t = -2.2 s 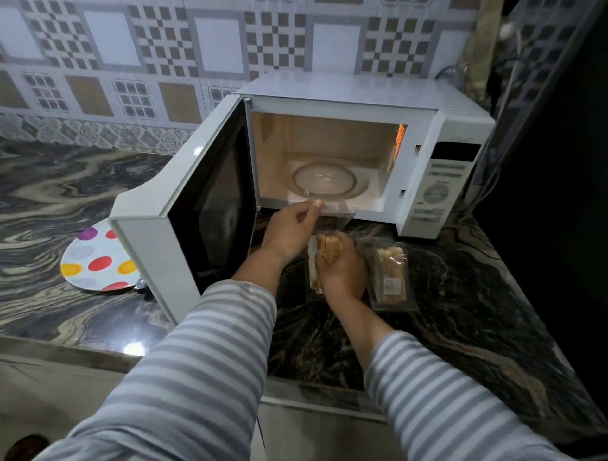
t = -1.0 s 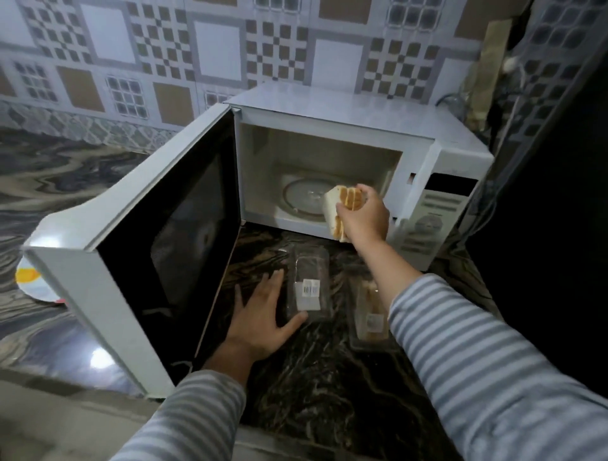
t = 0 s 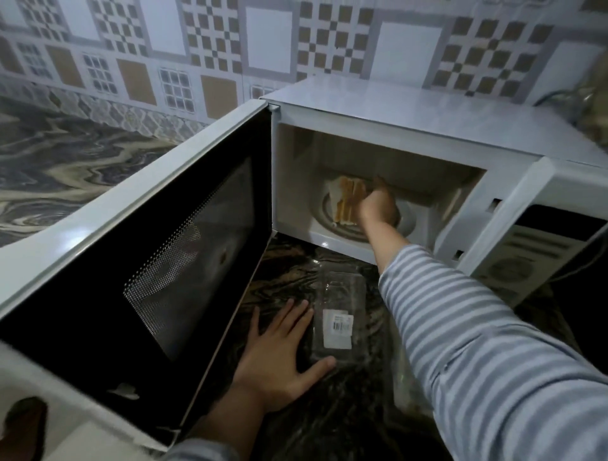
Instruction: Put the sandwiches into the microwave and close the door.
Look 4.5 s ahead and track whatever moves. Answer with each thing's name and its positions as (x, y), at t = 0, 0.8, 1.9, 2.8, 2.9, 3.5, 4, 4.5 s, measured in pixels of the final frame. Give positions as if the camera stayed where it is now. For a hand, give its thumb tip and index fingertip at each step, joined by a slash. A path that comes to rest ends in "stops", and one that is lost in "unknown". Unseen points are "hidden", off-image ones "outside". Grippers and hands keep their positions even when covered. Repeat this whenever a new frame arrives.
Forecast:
triangular sandwich: (417, 368) (417, 368) (417, 368) (417, 368) (417, 368) (419, 371) (415, 360) (489, 423)
clear plastic sandwich container: (407, 375) (418, 374) (426, 378) (419, 378) (421, 379) (435, 363) (433, 354) (428, 370)
left hand: (334, 359)/(313, 301) (410, 446)/(396, 371) (406, 440)/(393, 375) (415, 445)/(394, 364) (420, 449)/(399, 366) (442, 346)/(446, 320) (432, 321)/(436, 308) (435, 326)/(440, 310)
right hand: (364, 184)/(366, 187) (430, 436)/(418, 419) (431, 430)/(422, 433) (432, 432)/(426, 432) (442, 429)/(435, 424) (397, 378)/(427, 351) (406, 367)/(418, 361) (483, 418)/(487, 430)

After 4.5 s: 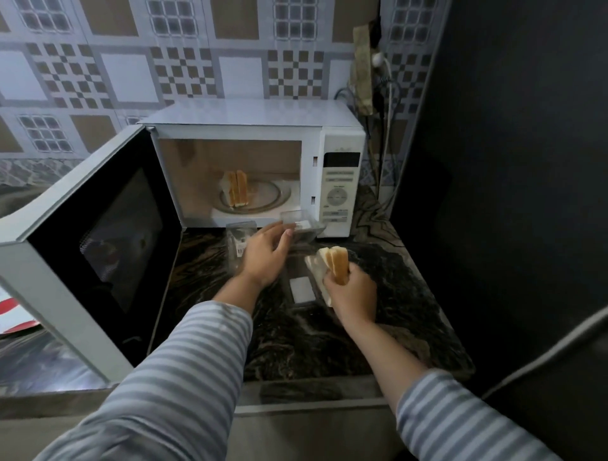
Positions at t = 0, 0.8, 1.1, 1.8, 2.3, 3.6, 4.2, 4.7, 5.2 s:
triangular sandwich: (330, 270) (300, 186) (269, 182) (258, 183) stops
clear plastic sandwich container: (240, 245) (240, 245) (240, 245) (240, 245) (240, 245) (241, 275) stops
clear plastic sandwich container: (302, 264) (303, 269) (303, 269) (303, 269) (303, 269) (303, 269) (303, 269) (310, 269) (311, 275)
left hand: (289, 231)/(294, 225) (256, 283)/(256, 260) (241, 283)/(206, 260) (244, 281)/(216, 260) (243, 280)/(218, 262) (237, 303)/(225, 280) (236, 295)/(223, 273) (289, 267)/(284, 256) (306, 298)/(297, 275)
right hand: (328, 270)/(332, 276) (299, 187)/(304, 190) (270, 183)/(277, 184) (252, 185)/(263, 182) (256, 187)/(267, 183) (261, 292)/(253, 276) (259, 287)/(256, 276) (326, 257)/(319, 241) (328, 299)/(326, 284)

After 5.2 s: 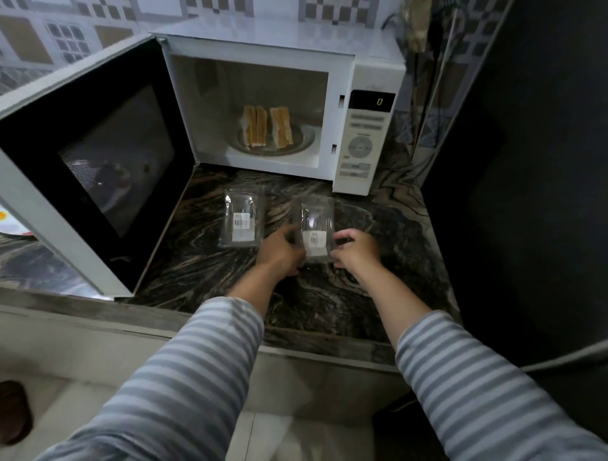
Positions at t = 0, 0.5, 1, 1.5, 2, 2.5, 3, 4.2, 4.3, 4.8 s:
white microwave door with dark window: (106, 163) (106, 163) (106, 163) (106, 163) (106, 163) (106, 163) hidden (158, 169) (175, 163) (235, 135)
clear plastic sandwich container: (242, 218) (242, 218) (246, 212) (231, 153) outside (257, 9) (249, 5) stops
clear plastic sandwich container: (315, 229) (314, 226) (310, 223) (301, 167) (315, 13) (316, 17) (310, 7) (316, 12) stops
left hand: (306, 252)/(302, 227) (303, 240)/(289, 222) (261, 217)/(221, 184) (250, 171)/(200, 118) (250, 5)/outside (269, 3)/outside outside (95, 23)/(149, 52) (137, 45)/(172, 53) (253, 77)/(244, 43)
right hand: (330, 256)/(331, 241) (327, 246)/(332, 233) (294, 223)/(325, 186) (282, 167)/(323, 126) (294, 2)/outside outside outside (31, 71)/(97, 86) (93, 81)/(148, 80) (304, 90)/(328, 47)

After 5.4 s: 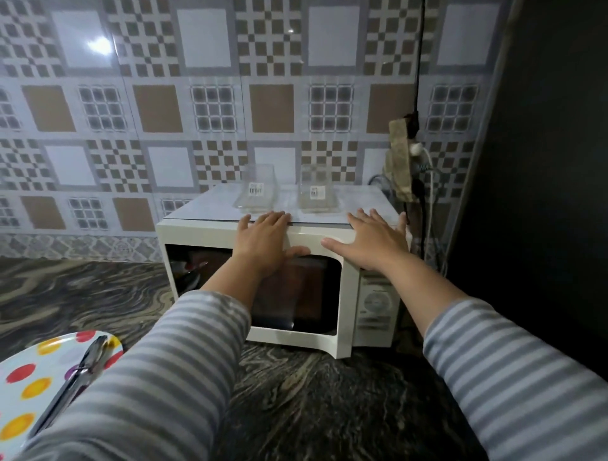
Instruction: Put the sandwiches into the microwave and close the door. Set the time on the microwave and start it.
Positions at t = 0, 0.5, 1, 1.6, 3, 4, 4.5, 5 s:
white microwave door with dark window: (261, 287) (259, 286) (253, 282) stops
left hand: (310, 244)/(290, 207) (311, 246)/(289, 209) (307, 242)/(290, 208) (344, 389)/(328, 356) (342, 391)/(327, 357) (329, 398)/(319, 365) stops
right hand: (321, 238)/(348, 207) (322, 234)/(343, 211) (331, 237)/(348, 208) (369, 360)/(383, 322) (365, 364)/(374, 327) (362, 398)/(366, 370) (362, 398)/(366, 370) (369, 377)/(378, 341)

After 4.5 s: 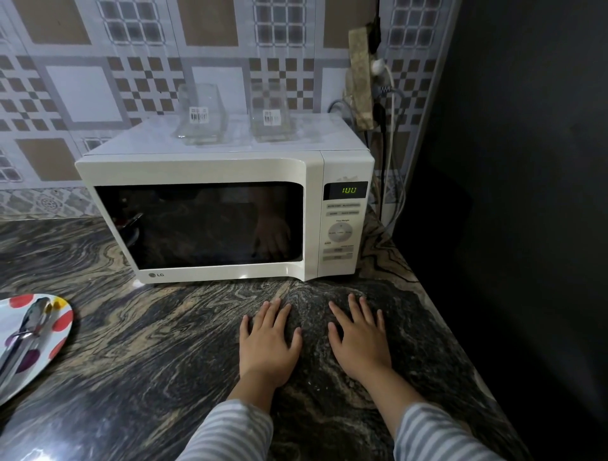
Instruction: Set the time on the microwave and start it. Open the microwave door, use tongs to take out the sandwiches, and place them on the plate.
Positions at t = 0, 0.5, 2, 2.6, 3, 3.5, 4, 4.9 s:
white microwave door with dark window: (205, 221) (205, 221) (205, 221) (209, 223) (210, 224) (205, 228) (208, 235) (96, 326)
left hand: (299, 324)/(287, 297) (300, 325)/(288, 298) (308, 196)/(281, 151) (318, 184)/(294, 142) (320, 185)/(292, 140) (319, 192)/(289, 143) (260, 214)/(253, 149) (42, 362)/(37, 244)
right hand: (330, 320)/(332, 296) (336, 301)/(342, 269) (340, 198)/(347, 153) (337, 165)/(331, 138) (337, 166)/(329, 139) (336, 165)/(329, 139) (299, 173)/(299, 153) outside/(51, 281)

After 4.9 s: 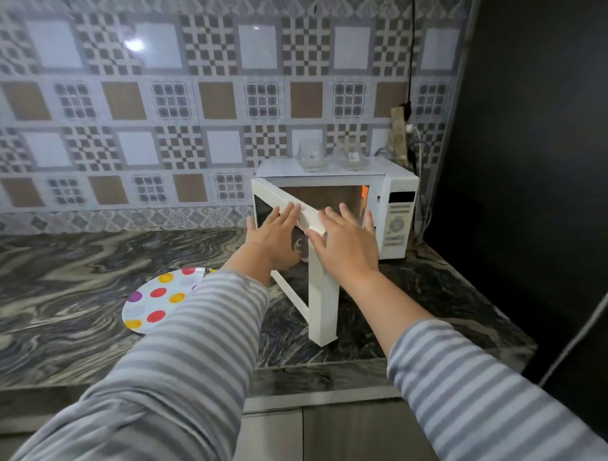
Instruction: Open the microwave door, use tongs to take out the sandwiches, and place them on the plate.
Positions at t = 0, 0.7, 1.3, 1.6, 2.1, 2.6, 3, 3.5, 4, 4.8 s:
white microwave door with dark window: (290, 255) (274, 255) stops
white polka-dot plate: (169, 298) (169, 298) (186, 304) (189, 305) (187, 308) (177, 372) (193, 449) outside (415, 363) (365, 300)
metal tongs: (208, 291) (208, 291) (208, 291) (208, 291) (209, 299) (217, 362) (251, 450) outside (492, 376) (404, 290)
left hand: (300, 250)/(299, 201) (159, 319)/(151, 286) (152, 308)/(139, 295) (154, 307)/(145, 297) (156, 314)/(134, 304) (140, 399)/(113, 386) outside outside (412, 381)/(368, 352) (362, 302)/(335, 289)
right hand: (310, 226)/(320, 209) (191, 296)/(198, 286) (205, 288)/(224, 278) (199, 294)/(217, 278) (197, 293)/(216, 279) (202, 357)/(215, 333) (234, 448)/(249, 405) outside/(404, 452) (476, 368)/(478, 342) (396, 289)/(399, 273)

